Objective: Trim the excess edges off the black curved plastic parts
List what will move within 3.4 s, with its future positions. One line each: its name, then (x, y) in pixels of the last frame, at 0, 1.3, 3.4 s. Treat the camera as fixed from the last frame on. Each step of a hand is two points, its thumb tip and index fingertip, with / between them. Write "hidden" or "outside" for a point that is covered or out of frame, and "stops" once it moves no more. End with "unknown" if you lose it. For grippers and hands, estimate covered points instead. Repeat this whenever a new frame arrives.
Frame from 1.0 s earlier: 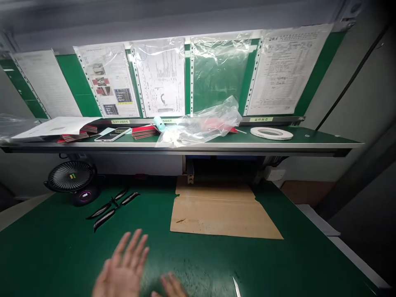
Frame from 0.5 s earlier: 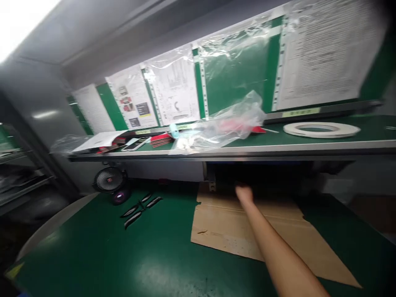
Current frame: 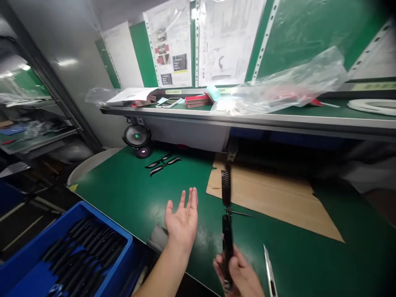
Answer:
black curved plastic parts on a sprue: hidden (199, 205) (225, 255)
left hand: (174, 199)/(184, 191) (170, 202)/(181, 196) (211, 256)/(218, 261)

